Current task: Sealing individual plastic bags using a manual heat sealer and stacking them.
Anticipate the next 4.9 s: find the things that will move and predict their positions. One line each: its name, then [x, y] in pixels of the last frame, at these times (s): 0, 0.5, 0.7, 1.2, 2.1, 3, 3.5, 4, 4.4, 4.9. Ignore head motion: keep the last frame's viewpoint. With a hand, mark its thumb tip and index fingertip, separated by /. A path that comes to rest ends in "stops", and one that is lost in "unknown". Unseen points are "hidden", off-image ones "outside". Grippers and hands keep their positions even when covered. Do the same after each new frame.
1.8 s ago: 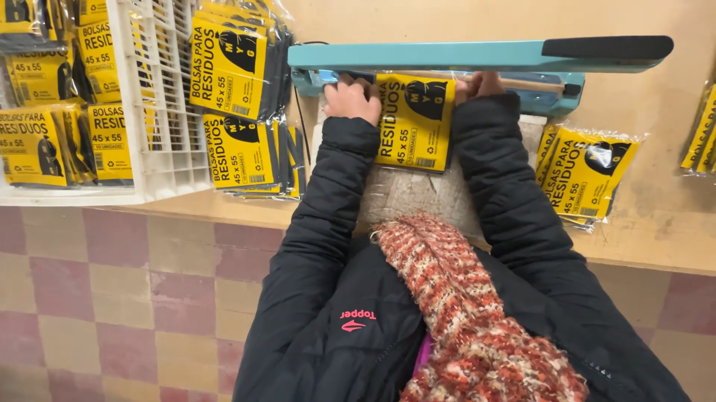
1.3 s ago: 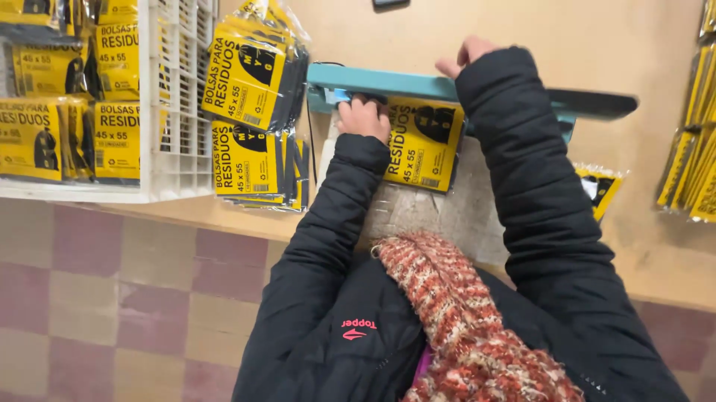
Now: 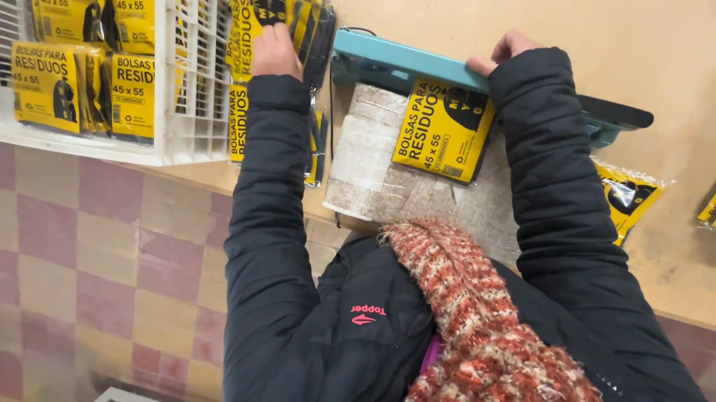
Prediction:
teal heat sealer lever with black grip: [490, 80] [499, 82] [502, 89] [514, 85] [514, 85] [514, 85] [481, 86] [476, 86] [481, 86] [485, 85]
yellow packet of trash bags: [443, 130] [443, 130] [443, 130] [447, 132] [635, 275] stops
yellow packet of trash bags: [266, 31] [389, 151] [396, 158] [387, 163] [425, 168] [435, 137] stops
yellow packet of trash bags: hidden [291, 56] [291, 56] [291, 56] [291, 56] [291, 56] [291, 56] [257, 36] [284, 41] [342, 130]
left hand: [287, 47]/[284, 33] [407, 157]/[394, 138] [388, 134]/[362, 98] [382, 131]/[379, 121] [386, 128]/[392, 128] [404, 101]/[389, 100] [405, 98]/[391, 100] [263, 35]/[229, 16] [266, 22]/outside [314, 115]/[298, 96]
right hand: [471, 63]/[501, 59] [477, 65]/[506, 64] [505, 55]/[516, 54] [473, 127]/[496, 100] [473, 131]/[470, 134] [482, 112]/[495, 121] [462, 69]/[487, 69] stops

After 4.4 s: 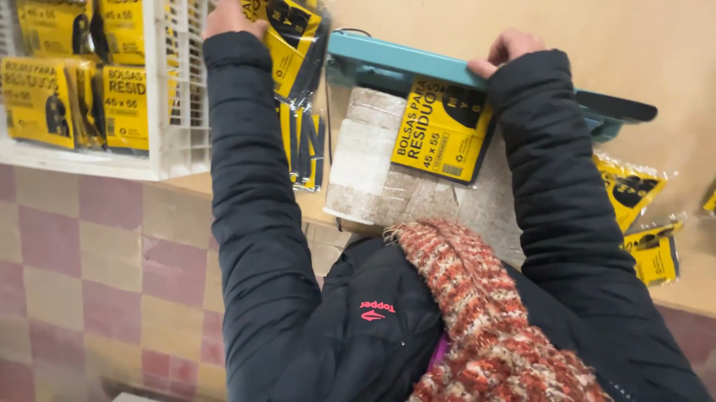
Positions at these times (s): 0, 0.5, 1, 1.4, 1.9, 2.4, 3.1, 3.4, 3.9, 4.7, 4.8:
teal heat sealer lever with black grip: [490, 77] [495, 76] [529, 84] [531, 90] [531, 90] [531, 90] [531, 90] [531, 90] [496, 95] [477, 93] [474, 88]
yellow packet of trash bags: [442, 130] [442, 130] [442, 130] [445, 121] [596, 173] [617, 232] stops
yellow packet of trash bags: [285, 42] [363, 135] [402, 184] [415, 181] [454, 188] [439, 174] [443, 157] [444, 152] [445, 148] [433, 143] [433, 143]
yellow packet of trash bags: hidden [272, 57] [272, 57] [272, 57] [272, 57] [272, 57] [272, 57] [272, 57] [272, 57] [276, 34] [273, 27]
left hand: [262, 23]/[235, 1] [322, 118]/[305, 99] [361, 157]/[351, 149] [362, 159]/[352, 151] [397, 157]/[394, 143] [399, 124]/[401, 124] [405, 107]/[398, 102] [406, 107]/[397, 102] [406, 103]/[399, 99] [270, 46]/[217, 16] [268, 44]/[220, 18]
right hand: [472, 63]/[497, 60] [471, 61]/[496, 60] [512, 50]/[510, 50] [465, 105]/[495, 85] [632, 174]/[649, 176] [472, 126]/[470, 126] [485, 106]/[494, 107] [493, 108]/[503, 110] [467, 63]/[491, 60] [461, 64]/[482, 63] [462, 64]/[482, 64]

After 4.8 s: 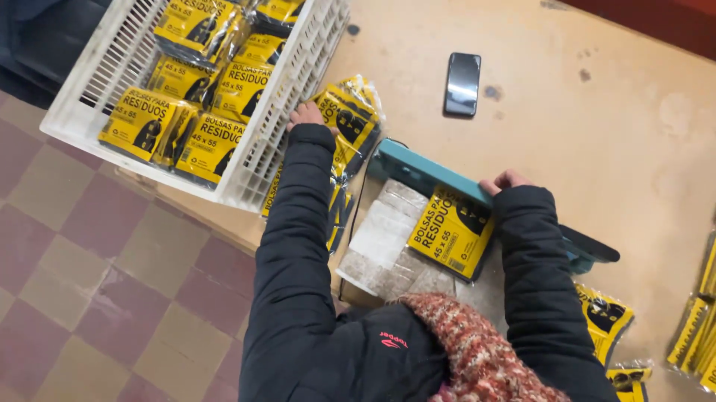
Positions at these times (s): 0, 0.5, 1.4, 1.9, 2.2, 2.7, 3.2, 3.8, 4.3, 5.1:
teal heat sealer lever with black grip: [492, 199] [490, 198] [528, 195] [528, 195] [528, 195] [528, 195] [528, 195] [494, 195] [502, 192] [514, 203]
yellow packet of trash bags: [452, 232] [452, 232] [471, 233] [495, 244] [581, 304] [640, 324] stops
yellow packet of trash bags: [345, 125] [349, 116] [382, 224] [406, 234] [435, 263] [443, 243] [452, 230] stops
yellow packet of trash bags: hidden hidden [353, 135] [353, 135] [353, 135] [353, 135] [353, 135] [353, 135] [346, 122] [398, 219]
left hand: [338, 134]/[311, 108] [341, 113]/[336, 100] [367, 221]/[361, 213] [391, 226]/[386, 219] [417, 237]/[420, 227] [422, 202]/[420, 203] [426, 191]/[420, 191] [424, 181]/[417, 185] [334, 119]/[313, 99] [357, 207]/[354, 201]
right hand: [482, 185]/[496, 189] [482, 181]/[495, 185] [489, 241]/[508, 234] [513, 257]/[527, 251] [586, 300]/[609, 304] [492, 225]/[495, 229] [490, 216]/[499, 224] [478, 190]/[496, 190] [486, 190]/[502, 190] [492, 187]/[503, 188]

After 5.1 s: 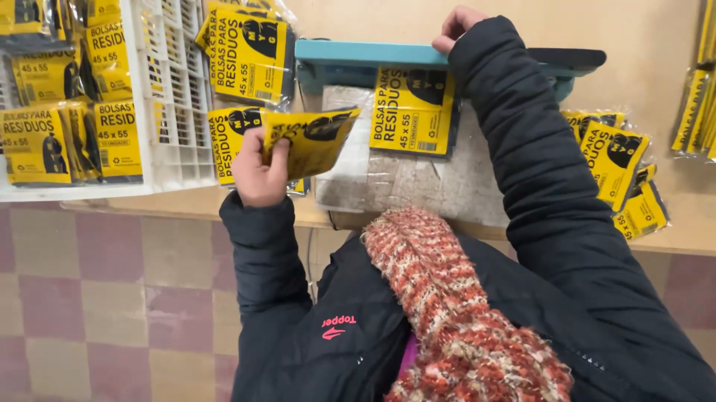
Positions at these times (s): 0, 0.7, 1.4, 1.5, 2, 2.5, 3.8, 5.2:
teal heat sealer lever with black grip: [450, 56] [447, 39] [447, 39] [447, 39] [447, 39] [461, 29] [453, 42] [274, 61]
yellow packet of trash bags: [414, 111] [402, 105] [603, 156] stops
yellow packet of trash bags: [308, 142] [328, 141] [416, 149] [405, 146] [399, 106] [405, 103] [417, 97] [443, 140]
left hand: [280, 138]/[273, 132] [292, 144]/[286, 138] [374, 136]/[375, 130] [365, 122]/[368, 123] [368, 84]/[353, 80] [369, 80]/[355, 77] [399, 115]/[370, 93] [404, 136]/[395, 121]
right hand: [437, 41]/[451, 36] [438, 97]/[454, 65] [449, 142]/[446, 121] [439, 120]/[434, 117] [438, 67]/[448, 78] [416, 23]/[441, 17] [434, 54]/[456, 36] [466, 143]/[479, 116]

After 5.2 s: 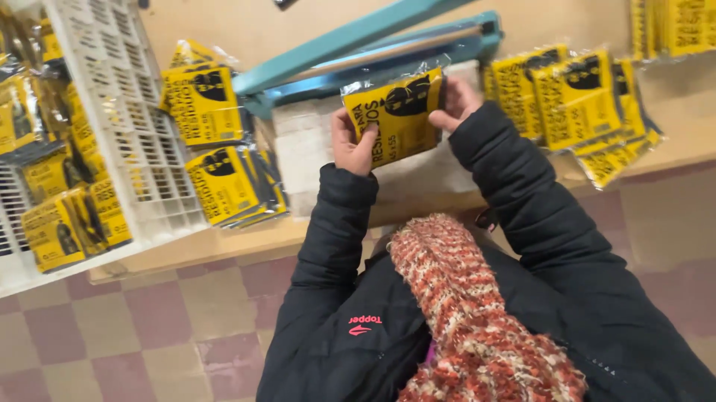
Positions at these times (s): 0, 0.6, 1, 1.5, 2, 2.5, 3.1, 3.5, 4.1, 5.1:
yellow packet of trash bags: [618, 160] [618, 160] [618, 160] [618, 160] [618, 160] [618, 160] [482, 205] [478, 204] hidden hidden
yellow packet of trash bags: [394, 115] [445, 150] [434, 109] [472, 151] [419, 151] [409, 136] [472, 183] [470, 177] [463, 121] [462, 119]
stack of yellow trash bag packets: [524, 95] [524, 95] [524, 95] [524, 95] [524, 95] [524, 95] [524, 95] [524, 95] [385, 146] [425, 134]
left hand: [373, 123]/[361, 112] [403, 141]/[395, 135] [420, 128]/[400, 117] [445, 173]/[433, 161] [398, 158]/[370, 144] [386, 133]/[364, 118] [456, 198]/[425, 187] [448, 197]/[415, 186] [437, 138]/[407, 134] [447, 134]/[412, 129]
right hand: [433, 112]/[437, 83] [469, 137]/[464, 117] [456, 106]/[461, 89] [486, 141]/[499, 128] [441, 143]/[445, 125] [424, 127]/[423, 110] [488, 175]/[488, 152] [489, 171]/[482, 150] [485, 120]/[484, 104] [495, 128]/[484, 111]

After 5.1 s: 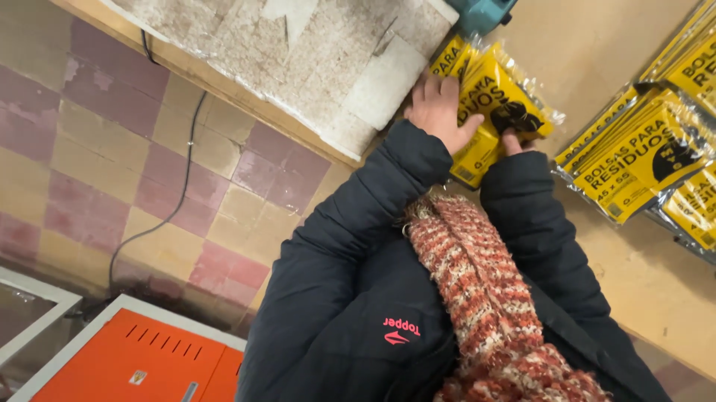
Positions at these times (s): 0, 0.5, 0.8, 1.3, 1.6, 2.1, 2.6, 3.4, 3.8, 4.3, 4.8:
yellow packet of trash bags: [496, 115] [507, 144] [494, 137] [493, 141] [484, 146] [481, 151] [466, 159] hidden hidden hidden hidden
stack of yellow trash bag packets: [470, 100] [475, 124] [478, 126] [474, 132] [472, 131] [478, 136] [494, 154] outside outside outside outside
left hand: [479, 118]/[456, 80] [483, 151]/[466, 114] [474, 133]/[444, 92] [475, 140]/[440, 104] [471, 141]/[436, 105] [463, 153]/[429, 107] [450, 161]/[419, 115] [563, 230]/[622, 165] [572, 267]/[618, 186] [630, 235]/[633, 139] [583, 163]/[601, 141]
right hand: [502, 145]/[509, 122] [515, 155]/[517, 142] [503, 166]/[507, 146] [507, 157]/[511, 145] [503, 157]/[503, 146] [504, 152]/[501, 144] [490, 155]/[501, 140] [587, 220]/[629, 203] [626, 245]/[667, 239] [628, 231]/[628, 200] [631, 220]/[713, 213]

